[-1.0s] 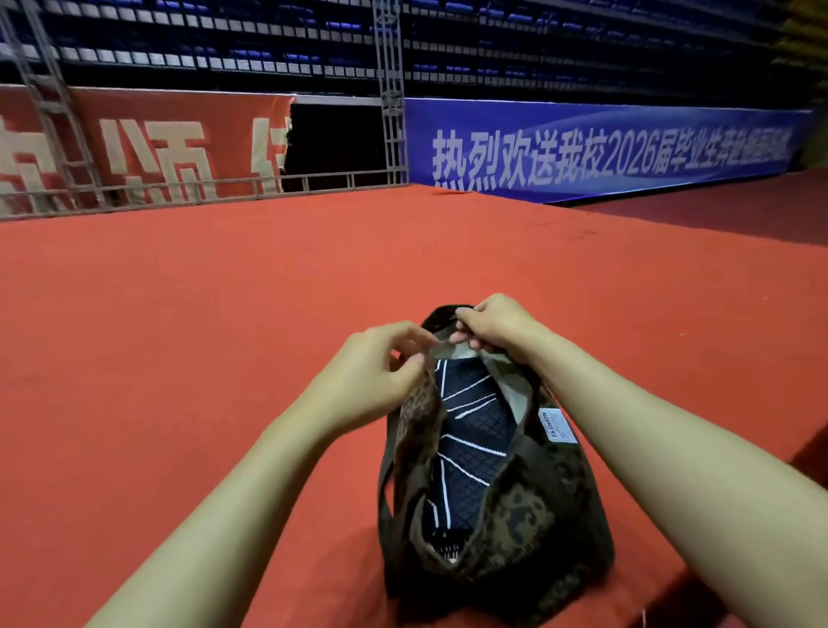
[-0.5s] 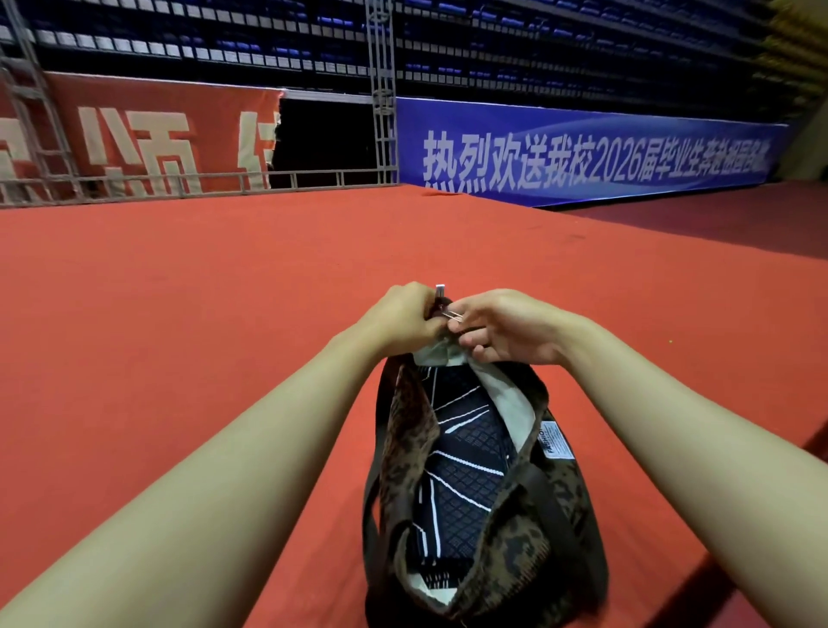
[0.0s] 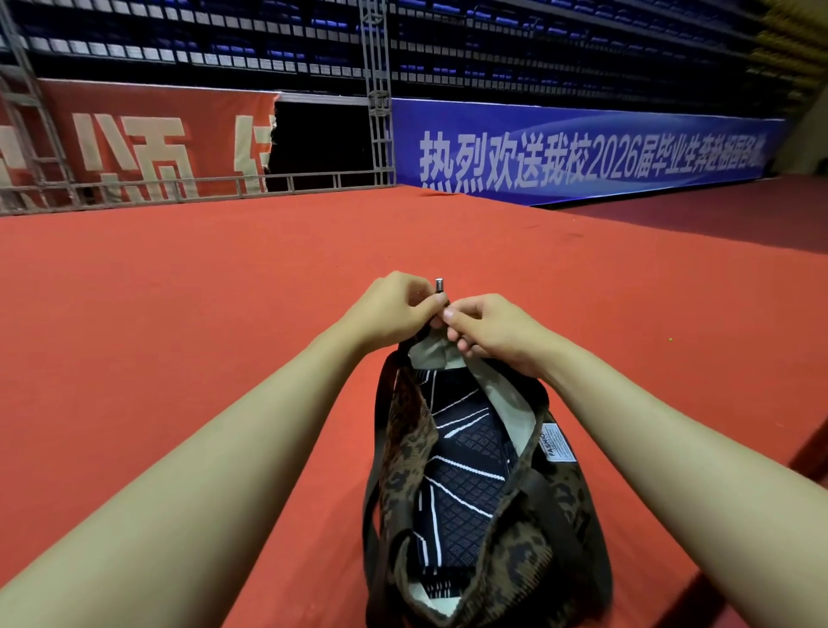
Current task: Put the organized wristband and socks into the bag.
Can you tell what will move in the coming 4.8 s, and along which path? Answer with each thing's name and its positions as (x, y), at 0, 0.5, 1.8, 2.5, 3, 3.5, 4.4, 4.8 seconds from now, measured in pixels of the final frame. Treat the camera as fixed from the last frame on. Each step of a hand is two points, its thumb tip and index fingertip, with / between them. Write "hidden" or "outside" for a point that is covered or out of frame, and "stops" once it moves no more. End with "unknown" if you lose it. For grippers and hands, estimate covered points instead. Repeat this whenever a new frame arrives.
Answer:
leopard-print zip bag: (479, 482) (479, 478) (474, 506) (472, 484) (471, 483) (480, 484) (494, 503) (495, 516)
left hand: (440, 298)/(432, 321) (432, 269)/(433, 286) (438, 383)/(430, 400) (425, 349)/(401, 370) (425, 352)/(392, 383) (419, 369)/(417, 383) (494, 235)/(507, 269) (457, 70)/(475, 47)
right hand: (445, 309)/(437, 330) (460, 332)/(467, 339) (445, 373)/(444, 381) (412, 465)/(426, 478) (429, 521)/(440, 543) (526, 423)/(545, 423) (483, 258)/(464, 268) (388, 323)/(459, 252)

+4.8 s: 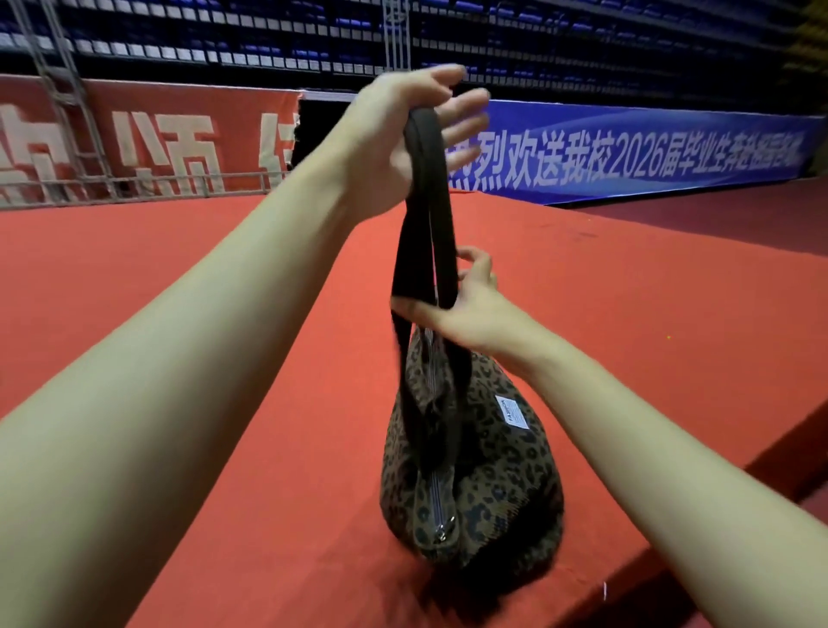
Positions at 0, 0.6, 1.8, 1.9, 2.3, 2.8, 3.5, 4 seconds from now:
leopard-print zip bag: (471, 460) (456, 454) (756, 575) (792, 611) outside outside outside outside
left hand: (447, 109)/(464, 88) (356, 202)/(379, 180) (682, 446)/(693, 482) (721, 472)/(729, 512) (813, 575)/(825, 621) outside outside outside
right hand: (392, 305)/(455, 250) (385, 351)/(392, 363) (763, 271)/(748, 317) (812, 311)/(819, 354) outside outside (814, 615)/(758, 621) (807, 606)/(749, 580)

